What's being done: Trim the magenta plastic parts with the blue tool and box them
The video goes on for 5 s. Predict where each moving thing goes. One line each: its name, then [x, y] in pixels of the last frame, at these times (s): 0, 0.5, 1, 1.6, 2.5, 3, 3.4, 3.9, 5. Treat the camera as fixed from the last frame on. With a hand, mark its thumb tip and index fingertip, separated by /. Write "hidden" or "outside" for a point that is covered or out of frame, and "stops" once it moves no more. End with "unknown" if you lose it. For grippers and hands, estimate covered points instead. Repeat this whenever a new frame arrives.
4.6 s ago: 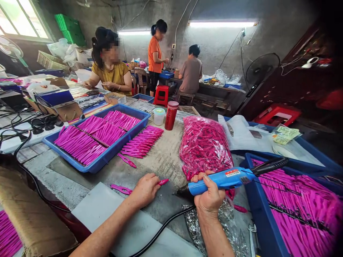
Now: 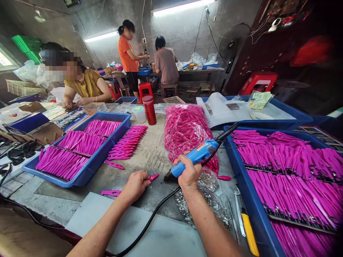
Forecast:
blue electric screwdriver: [196, 157] [196, 157] [196, 157] [189, 156] [171, 152] [159, 151] [159, 152] [186, 164] [194, 166]
magenta plastic part: [150, 179] [150, 178] [149, 176] [152, 179] [154, 180] [154, 179] [154, 179] [151, 188] [150, 187]
left hand: [147, 182]/[148, 185] [149, 180]/[149, 185] [148, 177]/[149, 182] [150, 181]/[151, 186] [151, 181]/[153, 186] [152, 180]/[154, 185] [152, 180]/[153, 186] [148, 189]/[148, 194] [148, 188]/[148, 192]
right hand: [183, 155]/[185, 154] [182, 156]/[186, 155] [183, 156]/[186, 155] [171, 157]/[178, 153] [154, 156]/[163, 151] [142, 160]/[149, 156] [141, 161]/[150, 155] [164, 167]/[173, 161] [175, 167]/[182, 163]

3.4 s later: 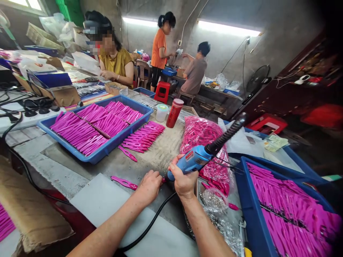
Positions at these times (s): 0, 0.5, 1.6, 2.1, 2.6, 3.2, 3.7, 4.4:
blue electric screwdriver: [192, 160] [224, 184] [223, 187] [224, 186] [213, 175] [201, 169] [189, 160] [211, 173]
magenta plastic part: [162, 181] [162, 192] [162, 189] [164, 190] [161, 190] stops
left hand: [160, 181]/[159, 187] [156, 189]/[155, 194] [156, 187]/[154, 191] [156, 188]/[154, 192] stops
right hand: [172, 163]/[179, 159] [199, 177]/[205, 174] [203, 181]/[207, 178] [205, 180]/[207, 178] [193, 172]/[197, 168] [182, 167]/[188, 164] [171, 162]/[177, 159] [186, 168]/[195, 166]

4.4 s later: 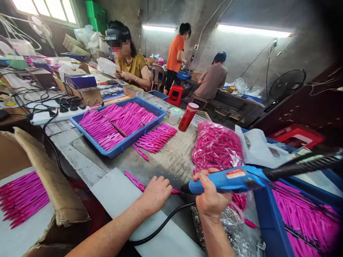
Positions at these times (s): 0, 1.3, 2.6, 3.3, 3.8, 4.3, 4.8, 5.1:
blue electric screwdriver: [228, 181] [249, 200] [247, 198] stops
magenta plastic part: [173, 191] [137, 173] stops
magenta plastic part: [141, 153] [144, 159] [168, 180] [165, 178] [166, 172] stops
left hand: [167, 190]/[166, 194] [147, 160]/[144, 161] [167, 180]/[164, 183] [164, 178]/[162, 181] [165, 173]/[164, 176] stops
right hand: [201, 172]/[210, 171] [226, 187]/[229, 188] [228, 186]/[229, 187] stops

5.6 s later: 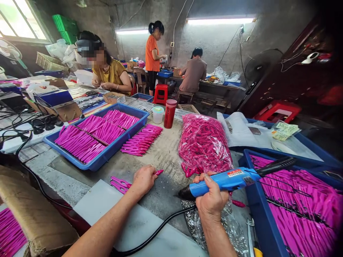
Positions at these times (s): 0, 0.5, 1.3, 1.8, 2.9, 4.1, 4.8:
blue electric screwdriver: [225, 181] [195, 157] [182, 151] [181, 150] [213, 168] [225, 179] [226, 180]
magenta plastic part: [155, 174] [156, 174] [157, 174] [158, 174] [163, 182] [161, 186] [160, 186]
left hand: [154, 176]/[154, 178] [155, 176]/[156, 179] [156, 176]/[157, 178] [156, 177]/[157, 178] [161, 184]/[161, 186] [159, 186]/[159, 191] [159, 187]/[158, 192]
right hand: [206, 175]/[210, 175] [176, 157]/[183, 155] [165, 152]/[172, 149] [163, 152]/[171, 149] [190, 165]/[199, 163] [207, 174]/[211, 173] [209, 174]/[212, 172]

